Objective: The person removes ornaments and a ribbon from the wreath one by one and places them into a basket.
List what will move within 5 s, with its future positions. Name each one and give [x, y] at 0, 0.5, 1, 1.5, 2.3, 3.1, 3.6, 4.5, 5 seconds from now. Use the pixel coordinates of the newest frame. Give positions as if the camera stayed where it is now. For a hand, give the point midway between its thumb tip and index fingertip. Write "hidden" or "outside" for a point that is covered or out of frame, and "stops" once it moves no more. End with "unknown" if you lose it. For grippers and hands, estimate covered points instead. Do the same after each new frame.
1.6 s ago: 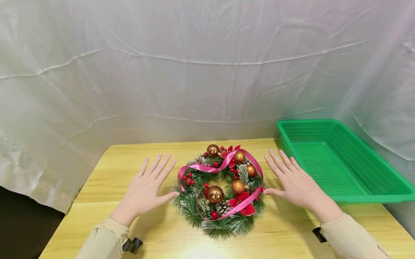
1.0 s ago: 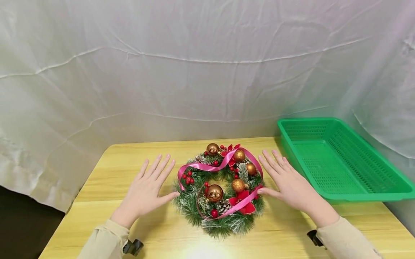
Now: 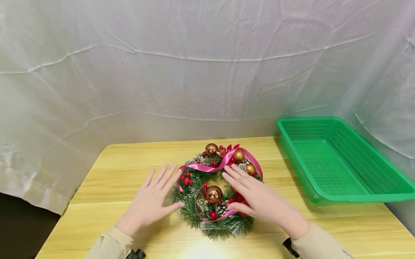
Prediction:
large shiny bronze ball ornament: [213, 194] [213, 194] [213, 194] [211, 195] [219, 187] [259, 172] [286, 167] [319, 165] [330, 168]
right hand: [226, 190] [213, 194] [211, 196] [211, 197] [218, 189] [258, 173] [287, 167] [318, 167] [327, 168]

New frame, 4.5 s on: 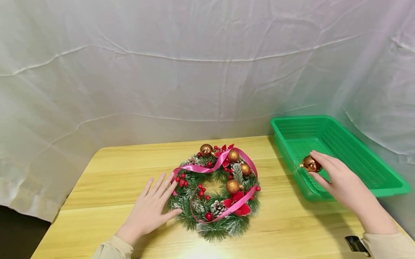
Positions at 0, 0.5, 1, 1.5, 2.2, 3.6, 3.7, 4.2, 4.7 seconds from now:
large shiny bronze ball ornament: [312, 163] [323, 166] [323, 171] [317, 174] [314, 186] stops
right hand: [311, 165] [319, 165] [319, 172] [317, 173] [317, 172] [240, 180] [237, 182] [231, 186] [230, 186]

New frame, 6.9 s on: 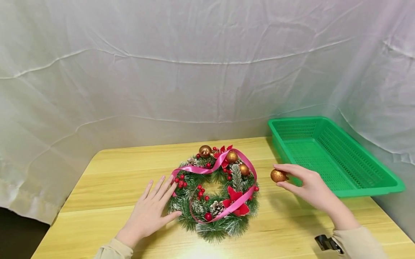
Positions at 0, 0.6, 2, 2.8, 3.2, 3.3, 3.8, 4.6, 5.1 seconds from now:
glittery gold ball ornament: [278, 176] [300, 171] [327, 173] [328, 181] stops
right hand: [278, 176] [299, 172] [327, 173] [329, 176] [328, 175] [326, 174] [306, 165] [252, 165] [242, 168]

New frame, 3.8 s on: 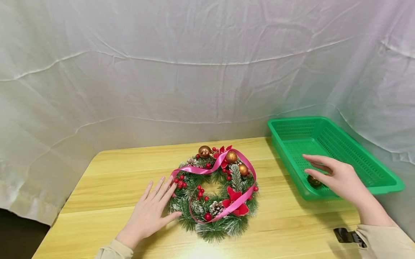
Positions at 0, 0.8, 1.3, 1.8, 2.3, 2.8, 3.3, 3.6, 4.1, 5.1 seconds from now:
matte gold ball ornament: [243, 170] [243, 170] [243, 170] [242, 170] [243, 165] [246, 164] [256, 166] [266, 166] [284, 166] [313, 167]
right hand: [305, 165] [252, 165] [242, 168] [240, 169] [243, 166] [245, 165] [256, 166] [266, 167] [284, 168] [312, 166]

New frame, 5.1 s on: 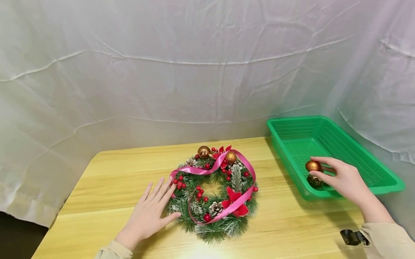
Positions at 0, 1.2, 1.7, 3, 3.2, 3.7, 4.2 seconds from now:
matte gold ball ornament: [313, 167] [330, 172] [337, 175] [335, 187] stops
right hand: [312, 166] [328, 170] [334, 172] [280, 160] [265, 160] [243, 157] [232, 156]

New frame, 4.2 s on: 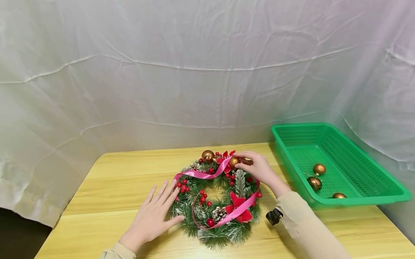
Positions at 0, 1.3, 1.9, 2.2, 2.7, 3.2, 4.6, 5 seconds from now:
glittery gold ball ornament: [235, 162] [239, 157] [261, 161] [276, 163] [294, 165] [305, 165] [330, 169] [339, 171]
right hand: [235, 160] [241, 157] [263, 161] [277, 163] [295, 165] [307, 165] [332, 168] [339, 169]

